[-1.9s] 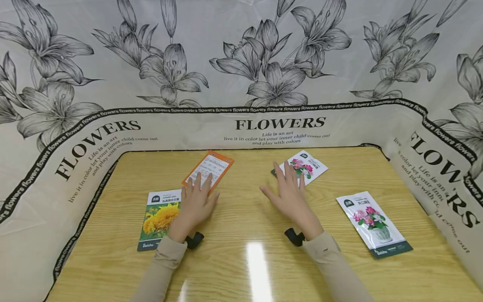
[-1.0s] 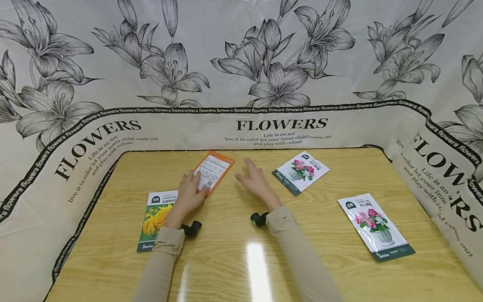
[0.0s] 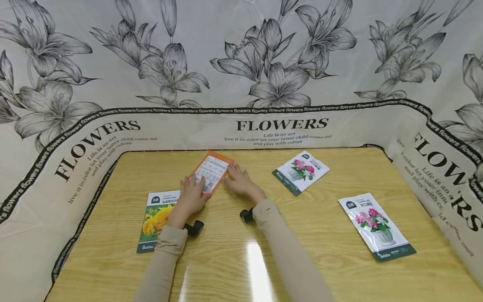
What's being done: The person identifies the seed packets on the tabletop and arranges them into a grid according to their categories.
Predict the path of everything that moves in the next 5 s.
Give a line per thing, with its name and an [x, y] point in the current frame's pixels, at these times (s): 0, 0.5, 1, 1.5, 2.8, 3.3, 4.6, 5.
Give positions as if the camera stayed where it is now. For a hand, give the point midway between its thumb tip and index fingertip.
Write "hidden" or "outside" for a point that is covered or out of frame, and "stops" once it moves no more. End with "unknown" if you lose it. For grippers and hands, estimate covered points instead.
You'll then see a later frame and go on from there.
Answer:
orange seed packet: [209, 174] [211, 175] [215, 179] [219, 183] [225, 192] [226, 193] [232, 198] [233, 197]
left hand: [215, 184] [218, 186] [220, 190] [226, 196] [230, 206] [233, 209] [238, 212] [242, 210]
right hand: [233, 170] [236, 172] [238, 176] [244, 179] [253, 186] [254, 186] [257, 187] [255, 191]

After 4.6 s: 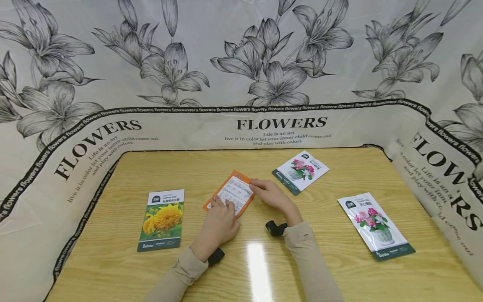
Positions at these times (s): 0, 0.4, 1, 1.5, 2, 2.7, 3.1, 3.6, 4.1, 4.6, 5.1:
orange seed packet: [233, 195] [234, 193] [236, 190] [238, 186] [236, 182] [238, 179] [237, 176] stops
left hand: [239, 208] [243, 206] [249, 202] [250, 200] [250, 198] [252, 191] [252, 189] [252, 188] stops
right hand: [257, 183] [256, 187] [253, 184] [251, 178] [249, 174] [258, 162] [281, 153] [309, 156] [309, 164] [303, 171] [299, 171]

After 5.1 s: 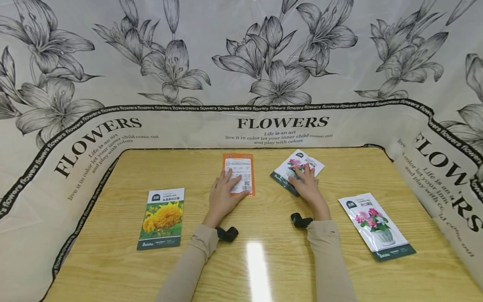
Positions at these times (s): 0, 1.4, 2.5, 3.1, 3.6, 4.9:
pink flower seed packet: [297, 171] [286, 173] [276, 172] stops
right hand: [300, 171] [291, 171] [280, 172] [282, 170] [282, 168] [277, 174]

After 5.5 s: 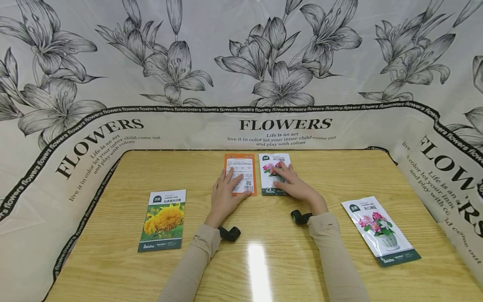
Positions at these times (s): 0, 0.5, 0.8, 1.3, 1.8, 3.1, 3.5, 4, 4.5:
yellow sunflower seed packet: [163, 220] [163, 220] [163, 220] [163, 220] [164, 220] [176, 228] [183, 229] [193, 231] [199, 232]
left hand: [255, 183] [239, 182] [211, 188] [181, 216] [180, 223] [192, 233] unknown
right hand: [281, 174] [303, 172] [327, 177] [370, 197] [370, 215] stops

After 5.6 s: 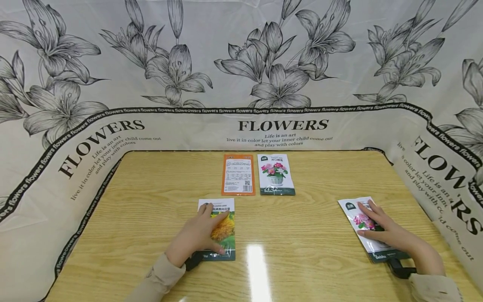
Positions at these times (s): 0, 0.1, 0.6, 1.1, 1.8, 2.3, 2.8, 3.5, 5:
yellow sunflower seed packet: [216, 228] [218, 228] [223, 228] [228, 228] [233, 229] [235, 229] [237, 229] stops
pink flower seed packet: [374, 228] [374, 228] [374, 228] [374, 228] [374, 228] [374, 228] [374, 228] [371, 228] [360, 231]
left hand: [235, 231] [237, 230] [243, 230] [247, 231] [252, 232] [255, 232] stops

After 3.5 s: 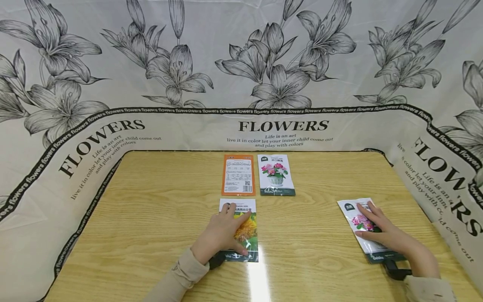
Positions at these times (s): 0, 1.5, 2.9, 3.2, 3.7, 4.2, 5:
pink flower seed packet: [371, 229] [360, 231] [341, 232] [336, 232] [330, 232] [322, 233] [309, 233]
right hand: [364, 216] [353, 217] [334, 220] [330, 220] [324, 220] [316, 221] [304, 222]

